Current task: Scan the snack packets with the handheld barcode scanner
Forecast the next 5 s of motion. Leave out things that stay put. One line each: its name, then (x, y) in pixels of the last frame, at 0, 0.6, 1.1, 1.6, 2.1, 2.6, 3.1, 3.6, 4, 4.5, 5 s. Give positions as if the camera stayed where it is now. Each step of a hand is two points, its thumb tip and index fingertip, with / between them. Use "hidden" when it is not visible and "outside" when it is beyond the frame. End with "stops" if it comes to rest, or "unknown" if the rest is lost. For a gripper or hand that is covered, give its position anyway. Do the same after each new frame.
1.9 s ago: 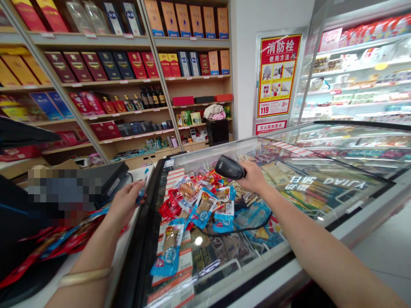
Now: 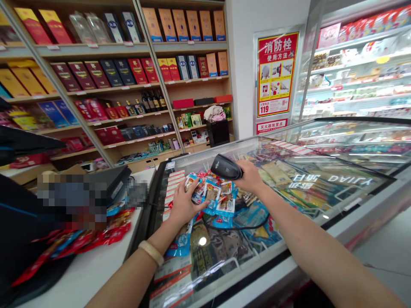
black handheld barcode scanner: (227, 168) (226, 170) (225, 172) (222, 175) (219, 179) (223, 175) (223, 175) (221, 178) (220, 179) (220, 178) (217, 184)
blue snack packet: (195, 187) (186, 188) (186, 188) (186, 188) (186, 188) (186, 188) (186, 188) (186, 188) (186, 188) (186, 188) hidden
blue snack packet: (116, 208) (116, 208) (116, 188) (164, 175) (172, 179) (192, 185) (192, 193) stops
red snack packet: hidden hidden hidden hidden hidden hidden hidden (91, 226) (105, 214) (148, 175) (174, 182)
left hand: (205, 201)/(198, 179) (146, 190)/(139, 185) (119, 196)/(115, 200) (167, 181)/(161, 181) (174, 186)/(169, 185) (197, 204)/(199, 196) (131, 187)/(131, 183) (90, 221)/(92, 220) (105, 215)/(108, 210) (146, 175)/(145, 175) (173, 184)/(167, 181)
right hand: (227, 177)/(229, 170) (226, 180)/(228, 172) (223, 181)/(228, 174) (224, 184)/(224, 175) (222, 187)/(222, 180) (224, 183)/(225, 175) (226, 184)/(224, 175) (225, 186)/(223, 177) (223, 187)/(222, 179) (222, 186)/(220, 177) (221, 192)/(221, 183)

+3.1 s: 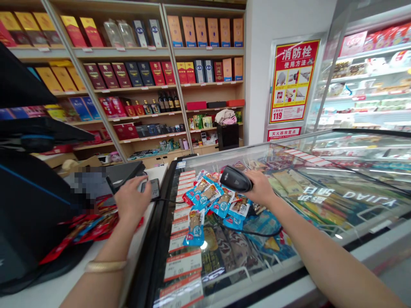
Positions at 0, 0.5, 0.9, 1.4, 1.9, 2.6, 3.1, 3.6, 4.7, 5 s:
black handheld barcode scanner: (236, 180) (233, 182) (232, 183) (233, 182) (229, 188) (233, 182) stops
red snack packet: hidden (109, 215) (122, 205) (167, 172) (192, 181) (216, 202) (228, 240) stops
red snack packet: hidden hidden hidden hidden hidden (155, 210) (162, 206) (165, 187) (203, 194) (213, 213)
left hand: (147, 182)/(147, 178) (108, 210)/(108, 210) (121, 206)/(124, 202) (162, 172)/(161, 172) (187, 183)/(181, 180) (203, 197)/(201, 183) (166, 211)/(159, 210) (156, 179)/(161, 180) (195, 188)/(193, 186) (201, 193)/(200, 185)
right hand: (238, 188)/(237, 179) (237, 190)/(235, 182) (235, 191)/(235, 183) (234, 191)/(233, 181) (233, 196)/(233, 188) (236, 191)/(235, 182) stops

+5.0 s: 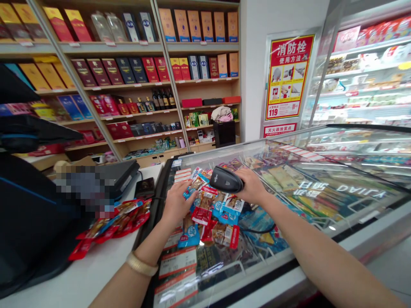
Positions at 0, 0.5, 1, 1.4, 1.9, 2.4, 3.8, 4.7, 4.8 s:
black handheld barcode scanner: (226, 181) (226, 182) (226, 183) (220, 192) (218, 197) (224, 187) (221, 190) (227, 178) (228, 177)
blue snack packet: (110, 222) (107, 214) (131, 190) (170, 198) (177, 203) (212, 233) stops
left hand: (196, 191)/(195, 183) (139, 207)/(136, 213) (118, 184)/(119, 192) (162, 183)/(158, 196) (173, 188)/(167, 201) (193, 202)/(193, 194) unknown
right hand: (229, 189)/(228, 181) (230, 189)/(227, 181) (227, 192)/(227, 182) (224, 202)/(223, 191) (222, 205)/(221, 198) (226, 195)/(226, 188) (222, 201)/(224, 192) (229, 187)/(229, 180) (229, 187)/(229, 179)

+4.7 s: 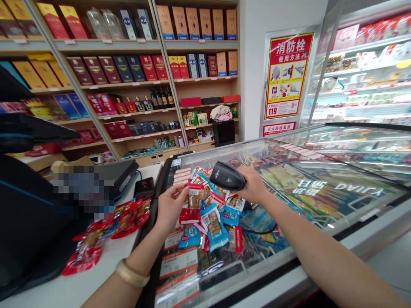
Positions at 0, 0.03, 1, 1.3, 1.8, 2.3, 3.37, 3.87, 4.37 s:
black handheld barcode scanner: (227, 177) (228, 176) (226, 179) (226, 179) (221, 187) (218, 191) (226, 180) (227, 178) (230, 176)
red snack packet: (192, 204) (194, 206) (195, 219) stops
red snack packet: hidden hidden hidden (143, 197) (164, 190) (176, 181) (204, 205) stops
right hand: (229, 186)/(229, 178) (229, 186)/(229, 178) (228, 187)/(228, 179) (228, 188)/(228, 179) (224, 198)/(223, 187) (222, 199)/(222, 191) (227, 188)/(227, 180) (230, 187)/(230, 180) (232, 185)/(231, 175)

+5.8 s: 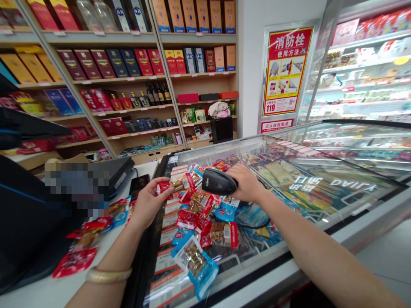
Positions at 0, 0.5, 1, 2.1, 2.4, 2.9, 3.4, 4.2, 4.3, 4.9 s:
black handheld barcode scanner: (220, 182) (225, 176) (224, 176) (218, 186) (223, 176) (225, 175) (224, 176) (220, 182) stops
red snack packet: (175, 186) (200, 196) (200, 196) hidden hidden hidden hidden hidden hidden hidden
red snack packet: (132, 210) (132, 210) (142, 202) (174, 185) (191, 182) (197, 189) (197, 189) hidden hidden hidden
red snack packet: hidden hidden hidden hidden (110, 212) (110, 212) (113, 205) (160, 187) (163, 187) (156, 182)
left hand: (175, 187)/(170, 180) (180, 192)/(177, 176) (151, 210)/(150, 194) (175, 188)/(166, 179) (186, 190)/(186, 177) (151, 191)/(144, 178) (123, 200)/(109, 202) (167, 187)/(162, 183) (169, 189)/(165, 183) (155, 180)/(153, 180)
right hand: (223, 190)/(222, 183) (227, 184)/(226, 175) (227, 184)/(226, 176) (222, 195)/(221, 185) (226, 184)/(225, 176) (227, 184)/(228, 176) (226, 185)/(226, 176) (223, 190)/(222, 181) stops

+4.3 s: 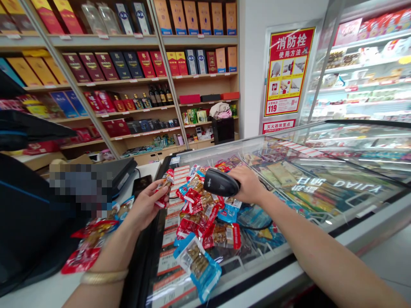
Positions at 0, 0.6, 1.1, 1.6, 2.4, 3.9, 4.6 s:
black handheld barcode scanner: (222, 183) (222, 182) (221, 182) (218, 188) (225, 177) (221, 183) (218, 191)
red snack packet: (165, 187) (159, 183) (158, 180) (169, 181) (200, 189) hidden hidden
red snack packet: (84, 256) (84, 256) (84, 256) (84, 256) (84, 256) (171, 187) (175, 192)
left hand: (171, 189)/(167, 183) (158, 180)/(155, 180) (164, 181)/(162, 182) (175, 181)/(174, 179) (188, 195)/(194, 183) (171, 179)/(177, 179) (177, 183)/(181, 184)

